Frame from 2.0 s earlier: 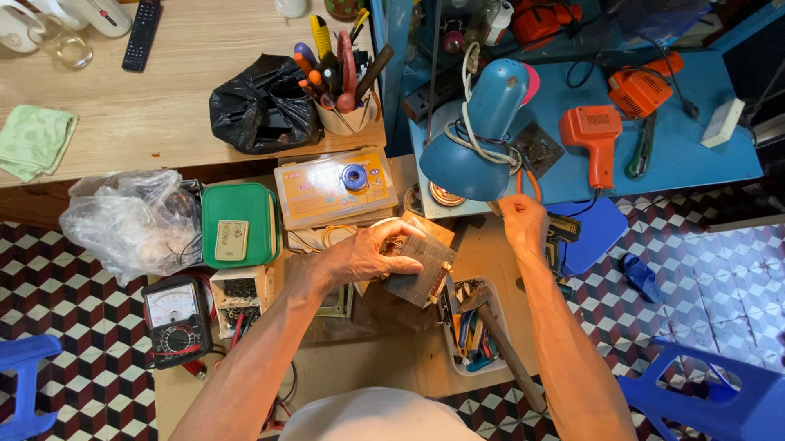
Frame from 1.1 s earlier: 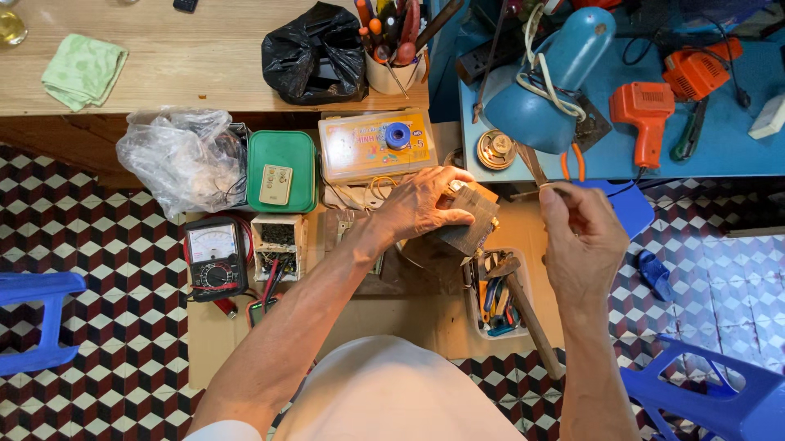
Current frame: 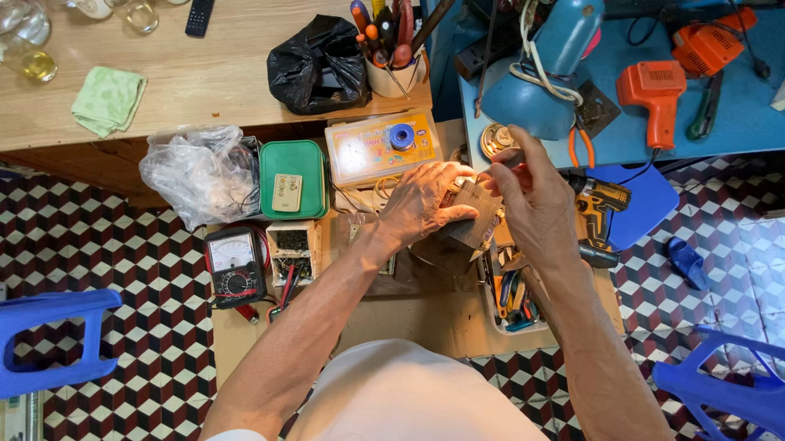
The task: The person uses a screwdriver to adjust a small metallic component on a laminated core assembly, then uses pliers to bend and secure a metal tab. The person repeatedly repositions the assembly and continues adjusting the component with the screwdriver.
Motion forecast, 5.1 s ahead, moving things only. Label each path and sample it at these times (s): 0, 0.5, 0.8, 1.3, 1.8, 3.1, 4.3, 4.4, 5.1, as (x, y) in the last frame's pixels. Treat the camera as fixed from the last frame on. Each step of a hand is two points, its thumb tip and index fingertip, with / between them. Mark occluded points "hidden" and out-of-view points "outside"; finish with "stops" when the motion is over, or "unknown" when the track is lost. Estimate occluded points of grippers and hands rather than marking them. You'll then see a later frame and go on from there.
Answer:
thin dark metal lamination strip: (495, 173) (487, 176) (484, 175) (483, 176) (478, 180) hidden hidden hidden hidden
thin dark metal lamination strip: hidden hidden hidden hidden hidden hidden (534, 166) (534, 165) (534, 194)
left hand: (477, 217)/(472, 175) (476, 215)/(470, 169) (476, 215)/(469, 169) (477, 216)/(470, 169) (476, 213)/(469, 169) (466, 218)/(471, 188) stops
right hand: (495, 169)/(507, 130) (479, 178)/(489, 139) (480, 180)/(488, 144) (480, 182)/(486, 147) (474, 187)/(480, 156) (467, 182)/(470, 166) (535, 171)/(544, 169) (539, 167)/(546, 168) (569, 208)/(562, 197)

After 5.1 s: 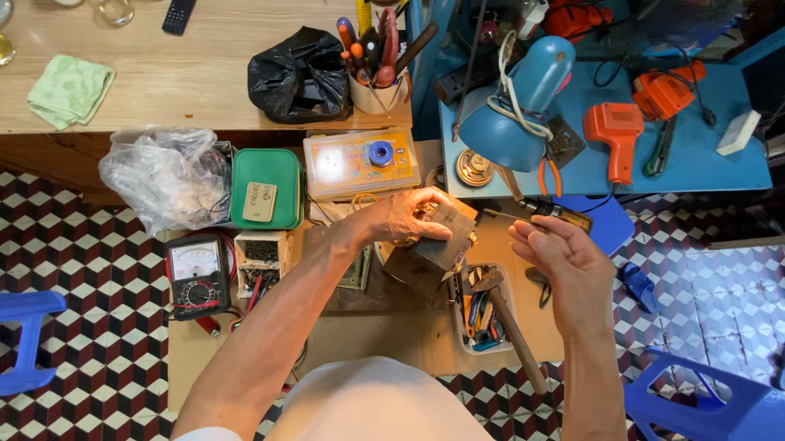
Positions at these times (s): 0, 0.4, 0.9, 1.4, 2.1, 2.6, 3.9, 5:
thin dark metal lamination strip: (510, 218) (474, 235) (473, 223) (468, 201) (457, 202) (452, 201) hidden hidden
left hand: (448, 236)/(450, 208) (451, 235)/(450, 197) (451, 237)/(448, 186) (451, 235)/(442, 178) (452, 239)/(440, 179) (453, 239)/(441, 180) (445, 237)/(448, 207) (453, 234)/(457, 210)
right hand: (543, 233)/(536, 222) (483, 231)/(489, 234) (489, 214)/(484, 206) (457, 205)/(470, 196) (454, 205)/(466, 198) (448, 208)/(461, 200) (456, 192)/(454, 175) (521, 190)/(529, 189)

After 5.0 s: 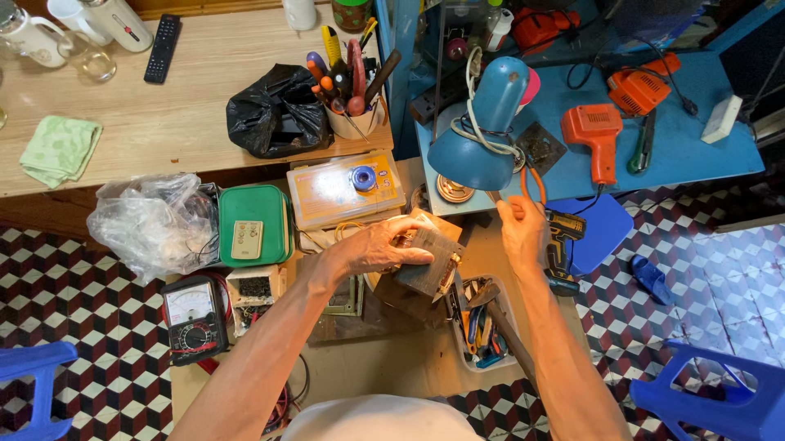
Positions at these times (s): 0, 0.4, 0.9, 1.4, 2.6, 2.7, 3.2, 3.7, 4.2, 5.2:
laminated transformer core assembly: (426, 258) (421, 260) (421, 254) (435, 245) stops
thin dark metal lamination strip: (495, 197) (500, 199) (498, 200) (478, 218) (435, 226) (432, 224) (429, 224) (428, 223) hidden hidden
left hand: (429, 258)/(433, 231) (425, 261)/(425, 229) (424, 256)/(430, 231) (429, 256)/(429, 216) (435, 258)/(416, 196) (434, 258)/(415, 196) (433, 256)/(414, 195) (434, 256)/(416, 198) (427, 261)/(429, 206) (428, 257)/(429, 209)
right hand: (498, 203)/(506, 200) (492, 201)/(501, 200) (514, 204)/(514, 196) (496, 224)/(497, 216) (437, 232)/(441, 222) (435, 231)/(439, 220) (434, 232)/(438, 219) (431, 230)/(436, 218) (437, 220)/(436, 200) (429, 216)/(428, 209)

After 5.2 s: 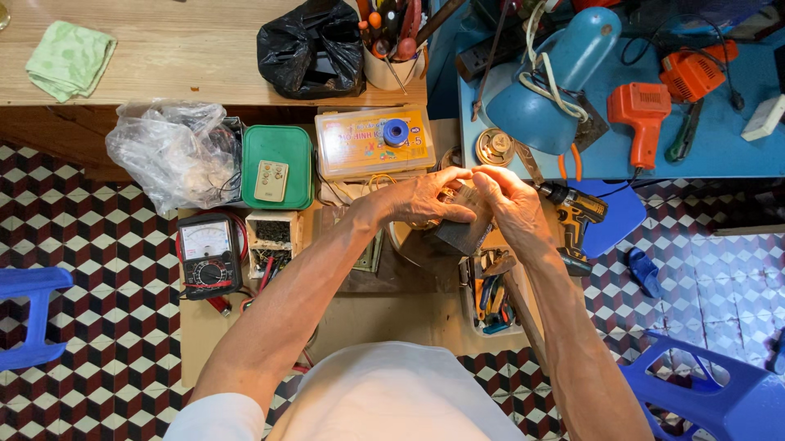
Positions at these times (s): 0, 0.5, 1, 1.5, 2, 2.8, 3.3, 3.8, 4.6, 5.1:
laminated transformer core assembly: (461, 217) (455, 221) (452, 223) (448, 223) (452, 220) (474, 200) (474, 200) (471, 208) (482, 205) (481, 204)
thin dark metal lamination strip: hidden hidden hidden (532, 175) (546, 171) (484, 289) (501, 274) (512, 194) (489, 193) (487, 194)
left hand: (470, 221)/(471, 174) (468, 220)/(476, 172) (470, 223)/(473, 175) (473, 218)/(475, 174) (472, 220)/(470, 178) (464, 263)/(478, 259) (462, 262)/(474, 247) (483, 233)/(472, 184) (477, 230)/(460, 176) (475, 228)/(462, 183)
right hand: (478, 178)/(473, 172) (468, 181)/(472, 169) (556, 176)/(548, 186) (544, 172)/(540, 178) (566, 167)/(566, 174) (523, 309)/(514, 286) (503, 288)/(507, 263) (515, 196)/(528, 183) (495, 191)/(508, 181) (491, 193)/(505, 181)

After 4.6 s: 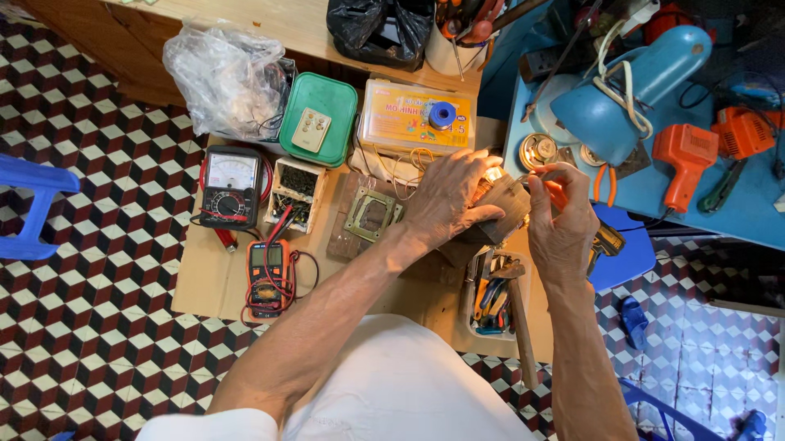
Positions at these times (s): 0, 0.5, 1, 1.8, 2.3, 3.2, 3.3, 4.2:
laminated transformer core assembly: (498, 205) (497, 203) (496, 202) (496, 200) (498, 201) (502, 203) (498, 203) (482, 214)
left hand: (500, 217)/(497, 158) (498, 215)/(499, 164) (499, 215)/(494, 163) (497, 211)/(496, 163) (500, 212)/(492, 164) (502, 213)/(499, 160) (504, 216)/(506, 158) (496, 218)/(499, 183)
right hand: (531, 178)/(547, 171) (526, 180)/(543, 171) (525, 183)/(540, 172) (518, 186)/(536, 173) (518, 180)/(532, 167) (535, 163)/(528, 150) (532, 169)/(527, 152) (514, 176)/(518, 160)

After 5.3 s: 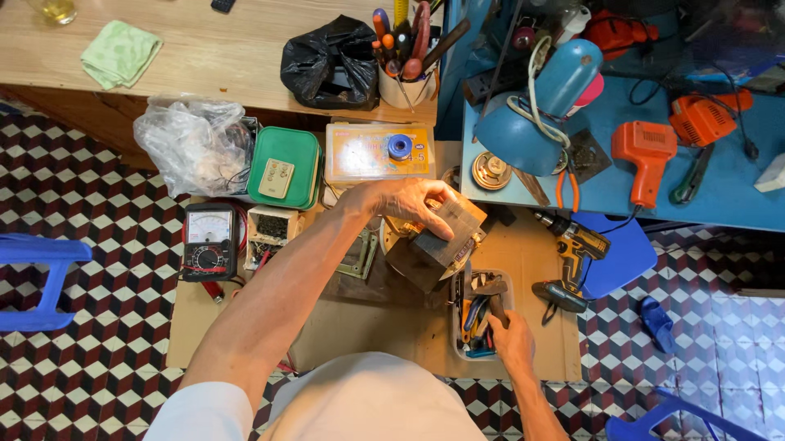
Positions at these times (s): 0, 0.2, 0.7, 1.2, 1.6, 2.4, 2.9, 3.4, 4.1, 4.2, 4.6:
wooden-handled hammer: (504, 323) (519, 320) (486, 232) (493, 224) (489, 226) (488, 228) (484, 227) (490, 230) (490, 228) (485, 225) (511, 234)
right hand: (490, 314)/(503, 314) (508, 307)/(506, 319) (476, 229)/(484, 204) (481, 224)/(492, 201) (483, 229)/(492, 208) (483, 228)/(492, 211) (478, 227)/(489, 209) (481, 233)/(490, 215) (480, 233)/(491, 217) (476, 230)/(489, 214) (503, 243)/(509, 228)

